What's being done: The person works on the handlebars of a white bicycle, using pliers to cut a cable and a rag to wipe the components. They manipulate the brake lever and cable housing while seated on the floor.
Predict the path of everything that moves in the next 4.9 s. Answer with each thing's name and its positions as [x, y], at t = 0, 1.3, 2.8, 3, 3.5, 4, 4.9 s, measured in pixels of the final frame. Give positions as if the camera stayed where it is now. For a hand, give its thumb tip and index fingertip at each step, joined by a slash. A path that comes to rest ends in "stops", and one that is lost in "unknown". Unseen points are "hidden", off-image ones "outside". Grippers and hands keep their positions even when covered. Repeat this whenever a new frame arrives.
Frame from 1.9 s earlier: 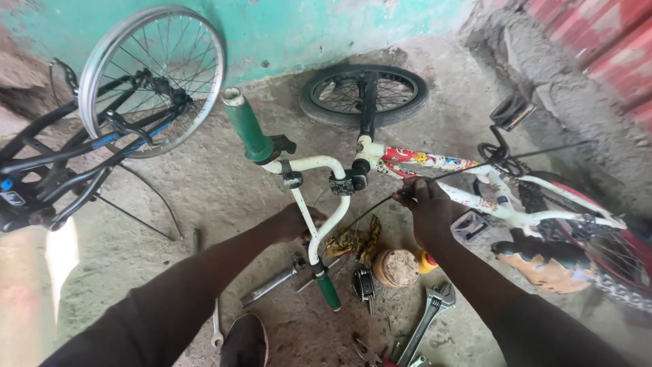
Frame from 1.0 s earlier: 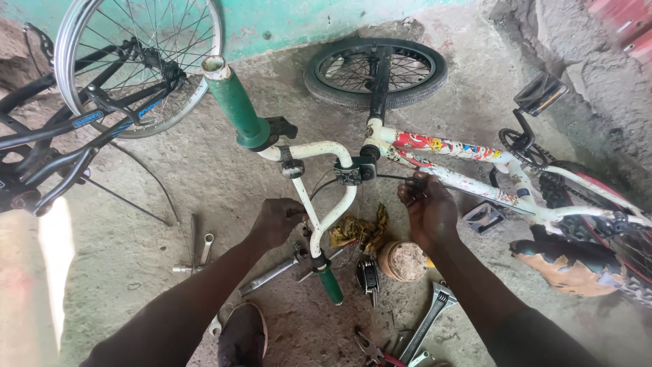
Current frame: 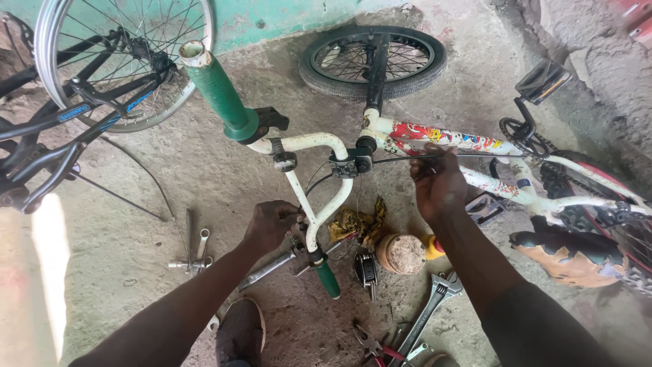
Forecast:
black cable housing: [428, 156] [396, 159] [401, 158] [402, 159] [403, 159] [403, 162] hidden
left hand: [298, 215]/[299, 214] [296, 219]/[298, 220] [299, 219]/[301, 221] [298, 219]/[300, 222] [298, 219]/[300, 221] [302, 192]/[303, 193] outside
right hand: [451, 146]/[435, 146] [408, 161]/[405, 148] [409, 159]/[414, 142] [410, 159]/[416, 145] [410, 161]/[416, 146] [412, 171]/[415, 173] outside

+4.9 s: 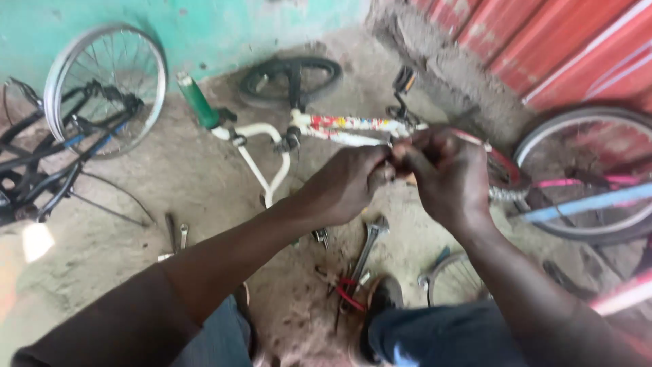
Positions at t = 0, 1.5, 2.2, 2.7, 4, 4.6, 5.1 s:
black cable housing: hidden [344, 139] [362, 135] [361, 137] [362, 143] [356, 140] [364, 146]
red-handled pliers: [341, 285] [362, 170] [357, 156] [356, 164] [357, 166] [357, 168] [365, 169]
left hand: [387, 170]/[392, 169] [324, 125]/[335, 147] [339, 155]/[341, 166] [343, 156]/[337, 175] [340, 156]/[337, 169] [355, 155]/[335, 170] [364, 157]/[344, 162]
right hand: [388, 153]/[394, 155] [368, 196]/[353, 193] [359, 184]/[364, 154] [354, 192]/[351, 177] [350, 188]/[354, 192] [353, 186]/[356, 192] [358, 192]/[363, 180]

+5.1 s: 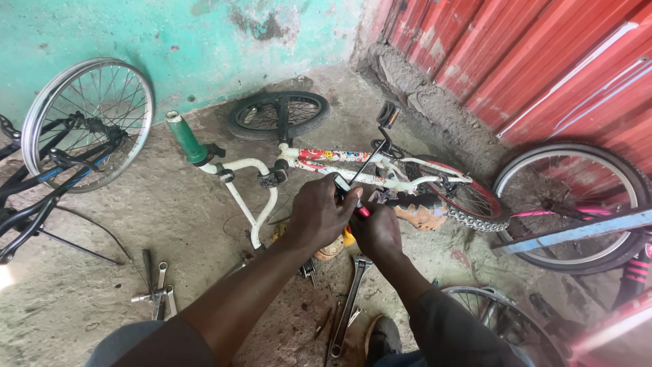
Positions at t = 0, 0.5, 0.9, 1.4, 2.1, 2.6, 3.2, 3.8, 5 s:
black cable housing: [354, 179] [354, 169] [334, 175] [368, 162] [363, 201] [351, 190] [365, 210] [336, 195] [350, 156]
red-handled pliers: [356, 203] [356, 191] [351, 188] [410, 152] [390, 186] [367, 228] [406, 197] [348, 193] [343, 184]
left hand: [355, 192]/[335, 196] [349, 187]/[337, 183] [325, 174]/[327, 175] [344, 183]/[353, 188] [369, 192]/[374, 201] [345, 176]/[353, 181] [365, 201]/[367, 206] [318, 165]/[318, 155] [325, 173]/[323, 172]
right hand: [349, 224]/[354, 212] [352, 213]/[356, 212] [347, 211]/[348, 217] [386, 168]/[379, 155] [374, 170]/[368, 177] [348, 213]/[351, 208] [396, 168]/[385, 179] [348, 212]/[331, 202] [341, 207]/[340, 208]

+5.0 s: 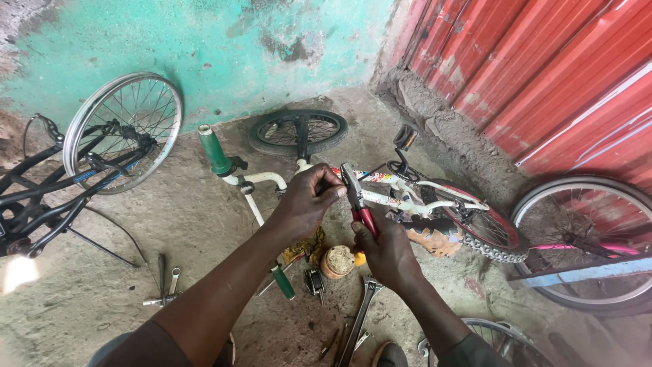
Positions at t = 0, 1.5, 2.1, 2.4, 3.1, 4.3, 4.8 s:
black cable housing: [365, 177] [334, 195] [335, 203] [319, 194] [321, 215] [278, 170] [227, 216]
red-handled pliers: [359, 205] [353, 297] [337, 317] outside stops
left hand: [341, 193]/[339, 192] [342, 209]/[341, 203] [347, 216]/[342, 208] [301, 163]/[324, 172] [314, 179]/[321, 155] [220, 138]/[213, 132] [277, 214]/[281, 210]
right hand: [355, 226]/[354, 227] [368, 301]/[380, 304] [362, 324]/[357, 312] [325, 225]/[328, 194] [331, 188]/[332, 195] [348, 210]/[345, 214] [333, 228]/[331, 220]

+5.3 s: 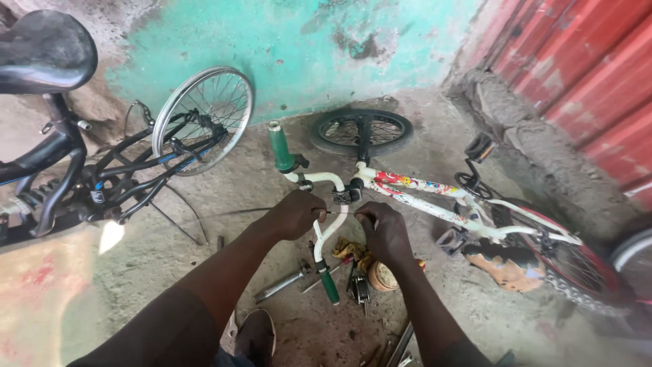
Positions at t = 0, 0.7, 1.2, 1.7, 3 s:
black cable housing: [255, 210] [271, 201] [255, 195] [264, 198] [243, 196]
thin steel brake wire: [346, 213] [344, 218] [340, 215] [342, 217] [336, 225]
left hand: [319, 206]/[329, 207] [333, 214]/[338, 214] [323, 210]/[328, 208] [330, 211]/[335, 209] [325, 221]/[331, 221]
right hand: [361, 214]/[357, 214] [350, 217]/[346, 221] [351, 215]/[348, 219] [349, 217]/[347, 221] [342, 228]/[337, 227]

